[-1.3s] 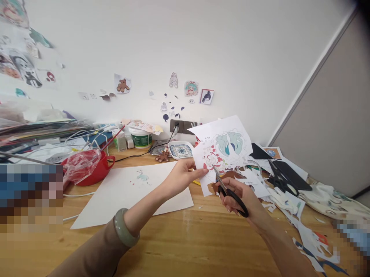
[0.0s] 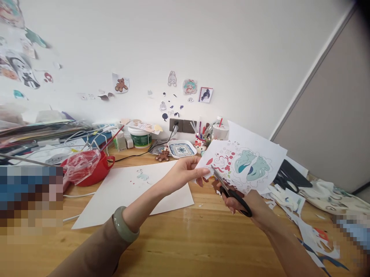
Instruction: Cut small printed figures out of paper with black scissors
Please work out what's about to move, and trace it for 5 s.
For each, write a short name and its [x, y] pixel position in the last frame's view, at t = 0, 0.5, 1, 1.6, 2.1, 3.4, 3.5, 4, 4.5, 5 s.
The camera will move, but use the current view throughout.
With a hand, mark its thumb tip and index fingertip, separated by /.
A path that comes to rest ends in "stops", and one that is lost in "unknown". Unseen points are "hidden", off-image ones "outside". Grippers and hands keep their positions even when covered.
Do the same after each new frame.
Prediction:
black scissors: [230, 192] [229, 190] [229, 190] [229, 191] [220, 198] [224, 192] stops
paper sheet with teal and red printed figures: [243, 160] [253, 166] [253, 167] [243, 166] [226, 162] [237, 166] [235, 169] [237, 170] [237, 172] [232, 176]
left hand: [210, 170]/[208, 171] [209, 170]/[205, 174] [209, 171]/[206, 173] [208, 170]/[205, 172] [196, 156]/[190, 155] [208, 163]/[209, 163] [209, 164]/[211, 165] [212, 167]/[214, 168] [211, 167]/[212, 167] [213, 169]/[214, 169]
right hand: [222, 199]/[218, 187] [222, 197]/[219, 189] [223, 197]/[219, 187] [222, 196]/[217, 187] [226, 205]/[210, 203] [214, 195]/[216, 187] stops

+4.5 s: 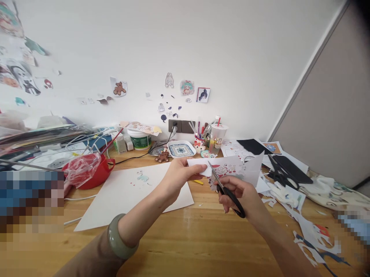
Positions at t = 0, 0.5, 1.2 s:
paper sheet with teal and red printed figures: [234, 171] [229, 175] [232, 209]
left hand: [208, 166]/[210, 166] [210, 169]/[212, 168] [211, 177]/[209, 176]
right hand: [215, 195]/[217, 186] [215, 194]/[217, 186] [216, 184]/[222, 189]

